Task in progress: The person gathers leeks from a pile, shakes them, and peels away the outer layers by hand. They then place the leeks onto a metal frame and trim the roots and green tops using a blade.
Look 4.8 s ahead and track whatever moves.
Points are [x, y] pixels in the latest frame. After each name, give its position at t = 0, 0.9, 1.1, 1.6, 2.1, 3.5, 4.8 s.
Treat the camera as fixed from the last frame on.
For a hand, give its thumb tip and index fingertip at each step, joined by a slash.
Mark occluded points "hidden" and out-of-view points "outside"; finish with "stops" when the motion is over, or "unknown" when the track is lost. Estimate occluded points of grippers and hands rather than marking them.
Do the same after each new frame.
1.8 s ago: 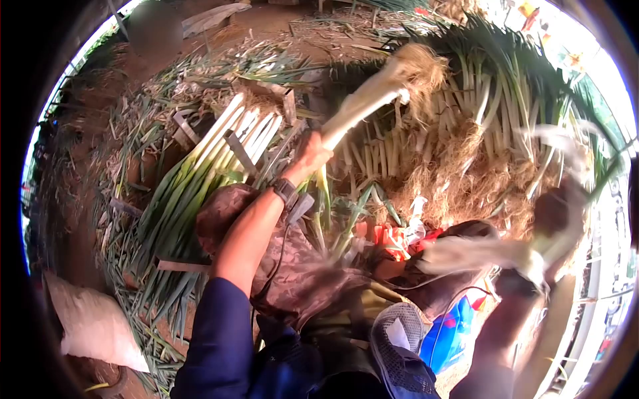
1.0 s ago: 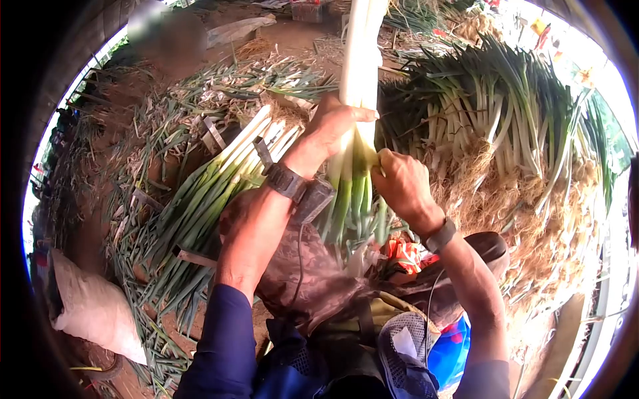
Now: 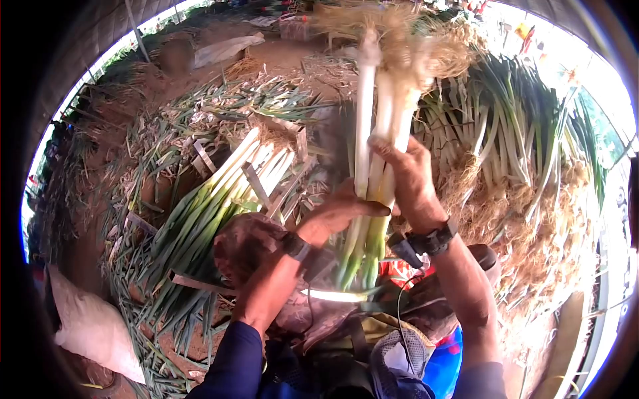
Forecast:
bunch of leeks: [379, 160] [368, 198] [368, 190] [390, 190] [394, 181] [384, 186] [190, 119]
left hand: [387, 202]/[389, 178] [366, 233]/[371, 215] [367, 221]/[369, 201] [388, 207]/[390, 200] [393, 203]/[394, 203] [370, 239]/[391, 204] [147, 144]/[150, 107]
right hand: [376, 140]/[372, 134] [515, 79]/[512, 69] [447, 163]/[443, 142] [420, 153]/[398, 140] [392, 170]/[379, 156] [409, 166]/[411, 168] [345, 155]/[345, 145]

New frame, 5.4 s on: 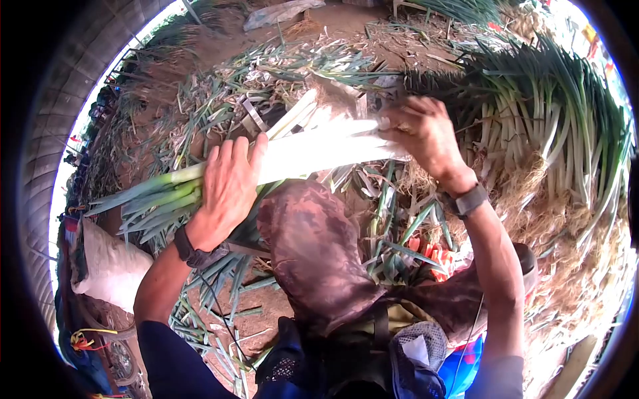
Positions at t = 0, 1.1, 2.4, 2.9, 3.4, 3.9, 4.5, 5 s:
bunch of leeks: [280, 160] [231, 153] [285, 130] hidden hidden hidden hidden hidden
bunch of leeks: hidden hidden hidden hidden hidden [547, 118] [539, 105] [540, 91]
left hand: [246, 159]/[260, 132] [215, 168]/[216, 149] [269, 146]/[274, 128] [185, 173]/[193, 152] [401, 207]/[411, 195] [473, 204]/[479, 199] [470, 203]/[470, 196] [465, 200]/[466, 191]
right hand: [394, 125]/[394, 105] [409, 181]/[402, 175] [440, 184]/[438, 180] [520, 157]/[519, 151] [587, 165]/[597, 155] [527, 143]/[533, 141] [538, 132]/[551, 115] [546, 135]/[544, 119]

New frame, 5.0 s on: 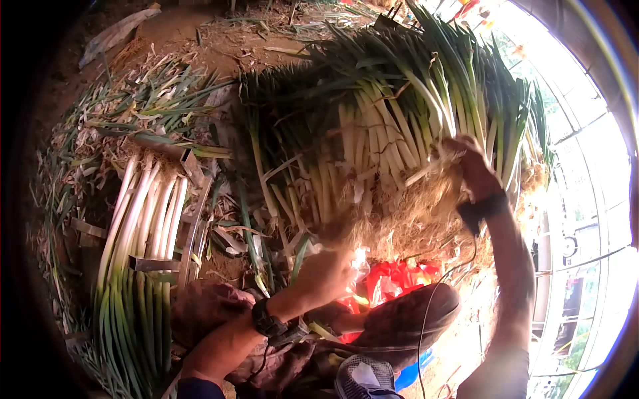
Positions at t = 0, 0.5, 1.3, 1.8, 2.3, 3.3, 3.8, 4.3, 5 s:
bunch of leeks: [439, 110] [289, 270] [282, 250] [281, 289] [276, 352] [400, 342] [398, 343] outside hidden
left hand: [352, 270]/[349, 253] [326, 292]/[322, 290] [302, 272]/[295, 260] [294, 294]/[295, 285] [288, 351]/[283, 343] [377, 352]/[374, 320] [372, 346]/[355, 285] [353, 326]/[328, 313] unknown
right hand: [444, 163]/[440, 142] [318, 318]/[312, 306] [424, 137]/[419, 132] [317, 337]/[313, 332] [305, 331]/[297, 302] [410, 362]/[357, 309] [402, 372]/[370, 335] unknown

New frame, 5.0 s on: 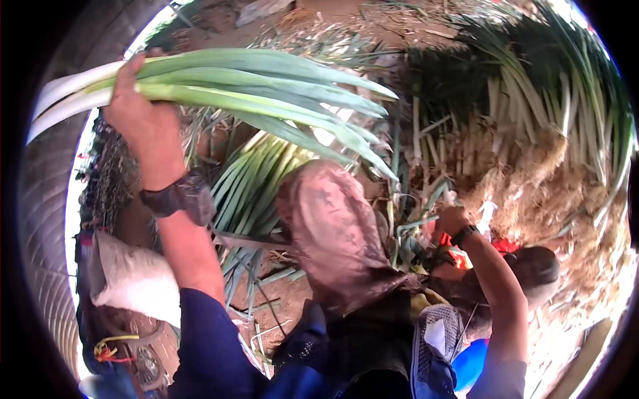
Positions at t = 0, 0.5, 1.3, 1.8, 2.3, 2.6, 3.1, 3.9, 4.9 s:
bunch of leeks: [160, 82] [217, 116] [305, 133] [290, 132] hidden hidden hidden hidden hidden
bunch of leeks: hidden hidden [525, 91] [527, 90] [525, 80] [512, 99] [479, 120] [508, 178] [497, 146]
left hand: [141, 58]/[135, 53] [212, 126]/[208, 108] [313, 145]/[311, 126] [270, 150]/[272, 136] [272, 158]/[274, 140] [360, 180]/[363, 165] [431, 221]/[437, 199] [516, 196]/[521, 180] [514, 192]/[522, 172]
right hand: [439, 218]/[442, 216] [406, 215]/[404, 210] [417, 190]/[416, 190] [541, 117]/[543, 113] [538, 111]/[539, 111] [526, 121]/[534, 106] [503, 144]/[505, 129] unknown

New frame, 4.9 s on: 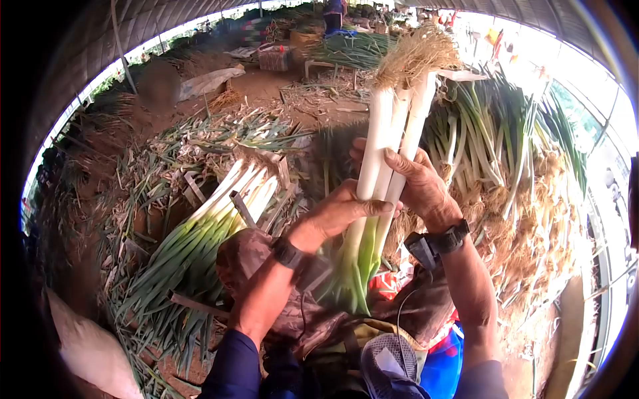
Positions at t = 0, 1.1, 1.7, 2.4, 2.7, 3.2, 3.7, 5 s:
bunch of leeks: [379, 185] [394, 184] [366, 202] [106, 161] [52, 258] [103, 253] [73, 304] [239, 224]
left hand: [389, 204]/[397, 193] [398, 230]/[398, 217] [371, 240]/[374, 224] [77, 126]/[81, 104] unknown
right hand: [390, 151]/[371, 139] [401, 147]/[391, 140] [488, 88]/[481, 80] [363, 153]/[356, 136] [296, 192]/[291, 180] [277, 245]/[274, 248] [242, 243]/[241, 245] [233, 235]/[231, 242]

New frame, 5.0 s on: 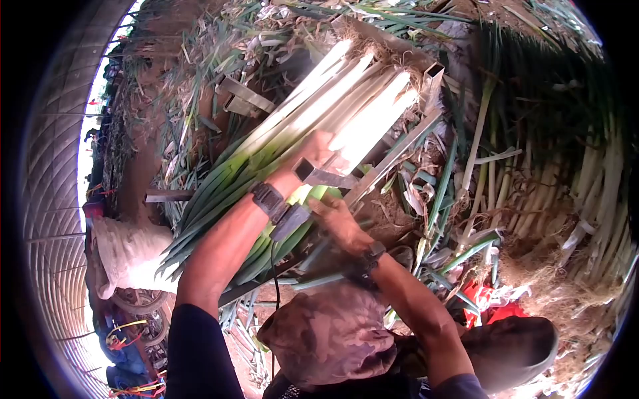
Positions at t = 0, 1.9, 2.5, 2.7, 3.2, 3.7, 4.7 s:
bunch of leeks: [324, 170] [338, 171] stops
pair of leeks: hidden hidden hidden hidden [525, 291] [492, 270] [476, 209]
left hand: [346, 154]/[343, 151] [297, 240]/[310, 210] [329, 379]/[346, 357] outside/[445, 381] [499, 315]/[504, 294] [457, 304]/[463, 289] [479, 257]/[476, 244]
right hand: [307, 199]/[306, 194] [581, 219]/[580, 222] unknown

